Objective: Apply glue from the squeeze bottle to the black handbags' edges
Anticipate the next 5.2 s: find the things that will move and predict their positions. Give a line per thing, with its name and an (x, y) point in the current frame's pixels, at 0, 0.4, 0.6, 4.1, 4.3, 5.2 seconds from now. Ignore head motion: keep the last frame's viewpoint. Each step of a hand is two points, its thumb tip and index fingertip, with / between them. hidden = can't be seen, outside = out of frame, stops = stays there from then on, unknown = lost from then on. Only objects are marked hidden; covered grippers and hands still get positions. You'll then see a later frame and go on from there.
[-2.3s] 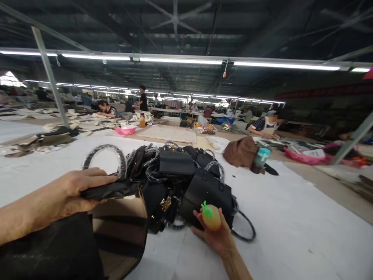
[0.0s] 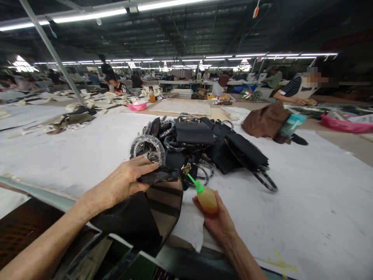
glue squeeze bottle with green nozzle: (207, 199) (272, 232) (303, 250) (348, 199) (326, 178) (313, 175)
black handbag with wrapped handles: (143, 210) (205, 223) (221, 220) (235, 209) (240, 209) (241, 210)
left hand: (148, 180)/(161, 167) (207, 199)/(220, 181) (224, 193)/(237, 177) (243, 231)/(251, 223) (244, 238)/(260, 235) (238, 206)/(241, 204)
right hand: (215, 191)/(206, 191) (287, 225)/(267, 217) (321, 244)/(295, 232) (366, 186)/(318, 178) (357, 165)/(303, 162) (345, 164)/(294, 160)

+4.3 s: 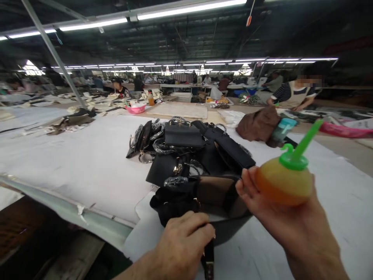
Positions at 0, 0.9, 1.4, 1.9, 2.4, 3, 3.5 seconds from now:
glue squeeze bottle with green nozzle: (284, 180) (274, 177) (279, 182) (274, 180) (266, 183) (303, 205) (290, 206)
black handbag with wrapped handles: (204, 208) (208, 210) (208, 210) (211, 217) (210, 221) (219, 234) (226, 240)
left hand: (203, 236)/(218, 233) (206, 206)/(210, 205) (170, 200)/(170, 207) (207, 202)/(188, 175) (201, 200)/(187, 185) (191, 194)/(207, 194) (214, 211)/(212, 193)
right hand: (307, 168)/(267, 165) (299, 167)/(261, 163) (303, 170)/(264, 166) (301, 170)/(261, 165) (295, 171)/(258, 167) (330, 181)/(288, 179) (314, 187)/(276, 182)

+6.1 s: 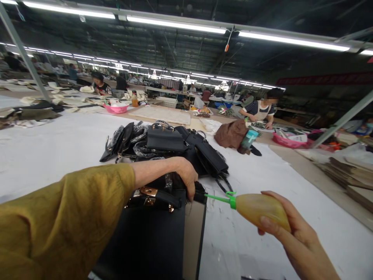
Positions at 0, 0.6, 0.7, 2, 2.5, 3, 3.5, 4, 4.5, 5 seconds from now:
glue squeeze bottle with green nozzle: (261, 212) (263, 219) (263, 225) (260, 220) (258, 220) (257, 231) (253, 246) (252, 256) (248, 260) (252, 254)
black handbag with wrapped handles: (157, 237) (157, 234) (158, 232) (166, 227) (167, 228) (167, 223) (168, 223) (170, 222) (171, 221) (176, 210)
left hand: (194, 205)/(187, 198) (192, 204)/(187, 198) (192, 203)/(187, 198) (196, 197)/(189, 190) (196, 194)/(189, 188) (195, 193)/(189, 188) (193, 191)/(189, 186) (194, 190)/(188, 185) (194, 191)/(189, 188) (189, 190)/(183, 187)
right hand: (261, 210)/(263, 195) (262, 226)/(268, 202) (261, 232)/(266, 208) (259, 224)/(262, 204) (258, 223)/(261, 204) (254, 234)/(256, 213) (251, 252)/(251, 226) (250, 264)/(249, 235) (246, 270)/(246, 241) (250, 254)/(251, 235)

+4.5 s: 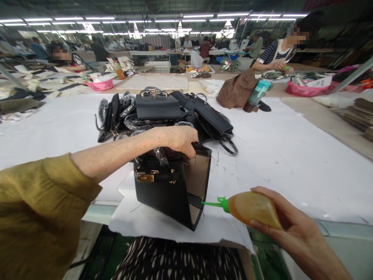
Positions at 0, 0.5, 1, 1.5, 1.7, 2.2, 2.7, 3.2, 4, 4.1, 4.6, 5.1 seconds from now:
glue squeeze bottle with green nozzle: (253, 209) (257, 204) (247, 191) (238, 186) (239, 187) (237, 194) (237, 195) (237, 199) stops
black handbag with wrapped handles: (172, 187) (174, 177) (172, 176) (173, 175) (171, 178) (166, 192) (166, 193) (167, 195) (168, 193) (168, 196) (168, 198) (171, 198)
left hand: (193, 155)/(188, 153) (186, 156)/(179, 153) (190, 173)/(188, 164) (189, 172)/(187, 163) (188, 175)/(186, 166) (182, 189)/(184, 179) (178, 193)/(183, 186) (175, 199)/(183, 189) (174, 191)/(181, 188) (174, 195)/(181, 191) (167, 204)/(182, 189) (173, 200)/(185, 189)
right hand: (251, 218)/(251, 193) (256, 205)/(257, 187) (249, 194)/(253, 179) (237, 190)/(242, 175) (238, 192)/(242, 177) (236, 199)/(238, 183) (236, 200)/(238, 184) (235, 204)/(236, 187) (236, 204)/(237, 186) (237, 204)/(237, 187) (239, 198)/(239, 187) (238, 201)/(237, 188)

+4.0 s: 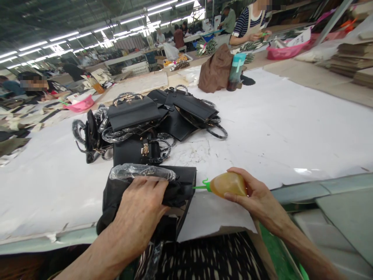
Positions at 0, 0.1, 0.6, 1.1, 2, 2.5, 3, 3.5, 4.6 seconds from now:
glue squeeze bottle with green nozzle: (228, 185) (228, 186) (229, 183) (229, 185) (229, 193) (229, 203) (230, 212) (230, 221) (236, 232)
left hand: (158, 197)/(165, 191) (159, 200)/(166, 194) (153, 212)/(168, 191) (158, 207)/(170, 191) (158, 207)/(167, 198) (162, 203)/(166, 202) (162, 203)/(165, 205) stops
right hand: (225, 191)/(227, 172) (226, 191)/(227, 173) (227, 184)/(228, 172) (227, 188)/(227, 174) (227, 196)/(224, 183) (228, 205)/(223, 194) (229, 213)/(223, 199) (230, 222)/(224, 209) (235, 224)/(230, 223)

